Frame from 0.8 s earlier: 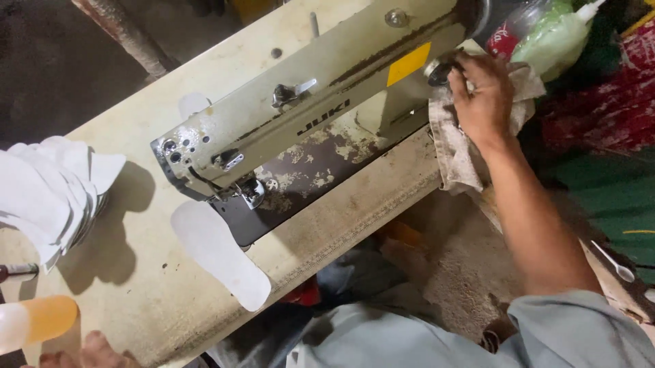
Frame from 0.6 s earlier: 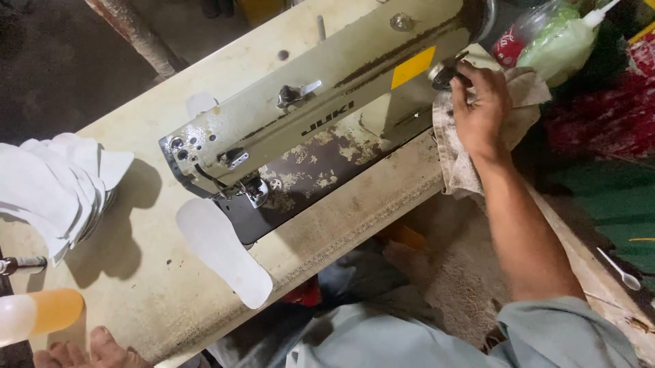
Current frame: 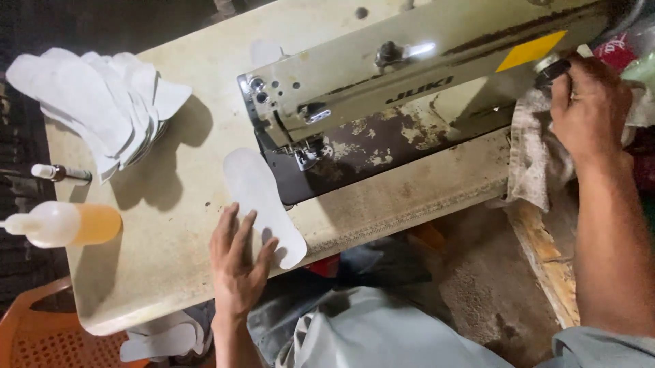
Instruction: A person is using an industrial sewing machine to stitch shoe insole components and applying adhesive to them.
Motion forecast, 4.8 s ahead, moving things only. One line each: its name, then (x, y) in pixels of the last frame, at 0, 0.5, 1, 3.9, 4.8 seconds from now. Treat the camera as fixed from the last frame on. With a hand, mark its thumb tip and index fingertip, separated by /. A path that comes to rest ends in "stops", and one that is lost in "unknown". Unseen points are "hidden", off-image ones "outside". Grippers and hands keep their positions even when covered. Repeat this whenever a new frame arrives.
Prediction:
white shoe insole: (262, 208) (279, 218) (262, 216) (258, 208) (323, 225)
left hand: (272, 243)/(250, 214) (296, 243)/(277, 210) (292, 239)/(272, 209) (302, 234)/(305, 222) (294, 219)/(289, 188)
right hand: (563, 75)/(562, 70) (569, 74)/(571, 65) (556, 72)/(565, 56) (561, 122)/(593, 86) (319, 246)/(304, 220)

